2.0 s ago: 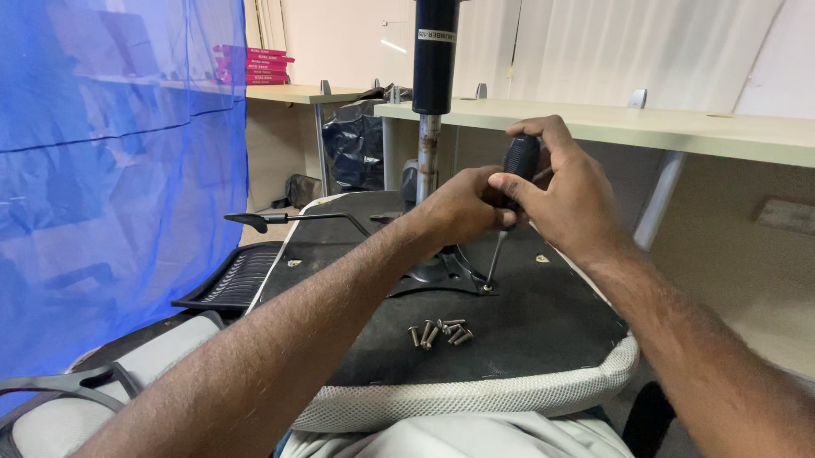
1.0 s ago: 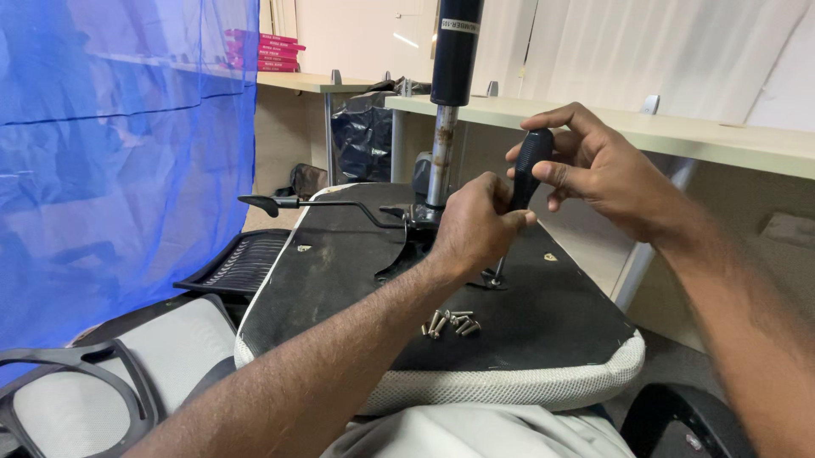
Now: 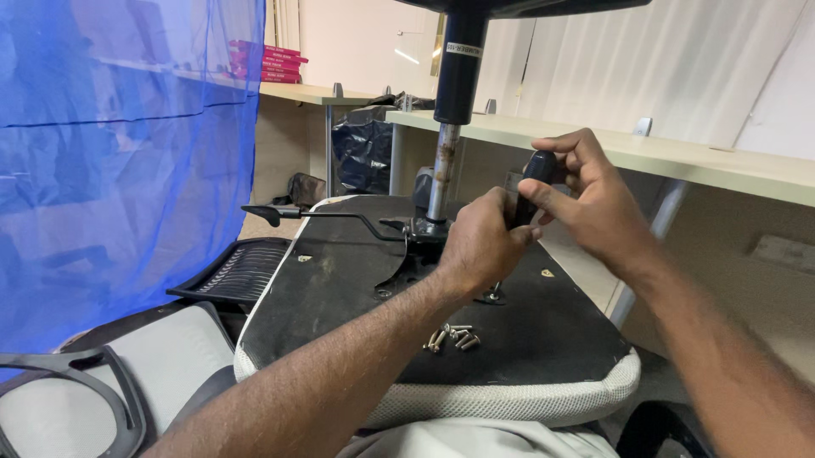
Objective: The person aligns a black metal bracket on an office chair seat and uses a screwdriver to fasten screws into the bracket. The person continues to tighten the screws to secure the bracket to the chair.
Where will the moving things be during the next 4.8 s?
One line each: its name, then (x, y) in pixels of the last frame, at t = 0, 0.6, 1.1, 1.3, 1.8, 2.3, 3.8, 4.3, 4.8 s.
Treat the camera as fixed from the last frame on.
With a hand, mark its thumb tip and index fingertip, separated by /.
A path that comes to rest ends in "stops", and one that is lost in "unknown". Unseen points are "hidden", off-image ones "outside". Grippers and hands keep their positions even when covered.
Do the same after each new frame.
black-handled screwdriver: (525, 211) (534, 221) (527, 230) (513, 245) (506, 252) (508, 254) (445, 195) (444, 195) (433, 197)
silver screw: hidden hidden hidden hidden hidden (443, 351) (388, 268) (390, 281) (393, 284)
left hand: (539, 230)/(513, 217) (535, 239)/(526, 229) (469, 244)/(469, 242) (427, 289)/(432, 282) (453, 336)/(436, 324) (453, 335)/(449, 327) (388, 268)/(380, 263) (392, 288)/(390, 262) (392, 290)/(391, 267)
right hand: (522, 186)/(536, 150) (535, 192)/(542, 151) (531, 204)/(542, 170) (523, 216)/(531, 184) (523, 227)/(517, 200) (526, 229)/(520, 202) (457, 157)/(451, 144) (458, 155)/(453, 144) (439, 162)/(432, 149)

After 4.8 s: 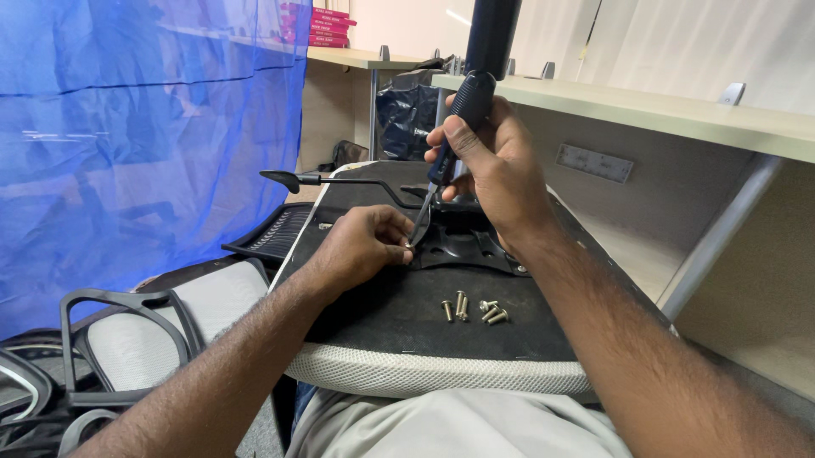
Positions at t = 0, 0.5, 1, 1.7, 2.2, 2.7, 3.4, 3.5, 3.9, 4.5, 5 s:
black-handled screwdriver: (447, 158) (443, 156) (438, 158) (432, 157) (429, 157) (425, 156) (420, 147) (420, 144) (421, 145) stops
left hand: (408, 256)/(409, 233) (407, 253)/(409, 236) (410, 256)/(413, 237) (411, 256)/(415, 238) (411, 184)/(410, 150) (439, 172)/(417, 153) (427, 155)/(424, 147) (426, 156)/(425, 148) (421, 153)/(437, 149) (429, 152)/(402, 115) (414, 152)/(407, 131)
right hand: (452, 119)/(448, 106) (437, 117)/(472, 44) (427, 120)/(446, 52) (440, 121)/(445, 55) (426, 119)/(444, 57) (419, 123)/(434, 59) (421, 109)/(417, 50) (431, 108)/(422, 47) (435, 114)/(429, 47) (405, 120)/(432, 56) (448, 101)/(439, 58)

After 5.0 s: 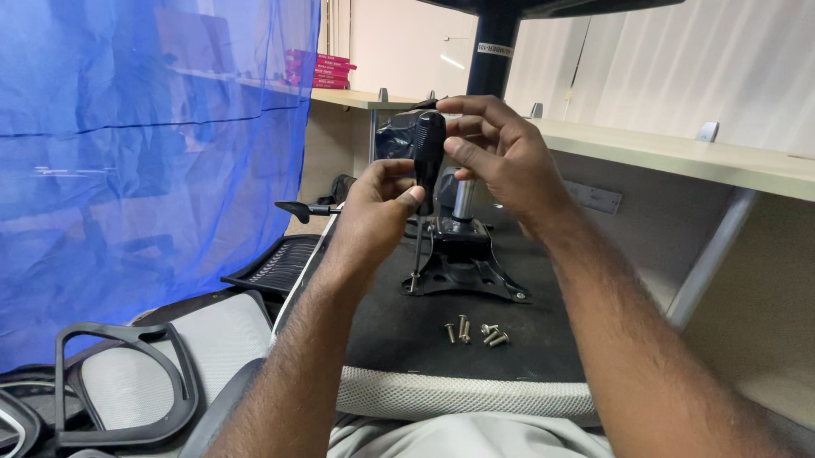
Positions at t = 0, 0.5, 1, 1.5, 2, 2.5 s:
left hand: (418, 188)/(411, 168) (413, 185)/(418, 174) (426, 189)/(423, 174) (428, 196)/(423, 179) (420, 194)/(436, 188) (428, 189)/(417, 166)
right hand: (449, 144)/(441, 107) (433, 160)/(426, 101) (420, 161)/(452, 109) (438, 146)/(461, 102) (450, 147)/(432, 105) (421, 154)/(439, 113)

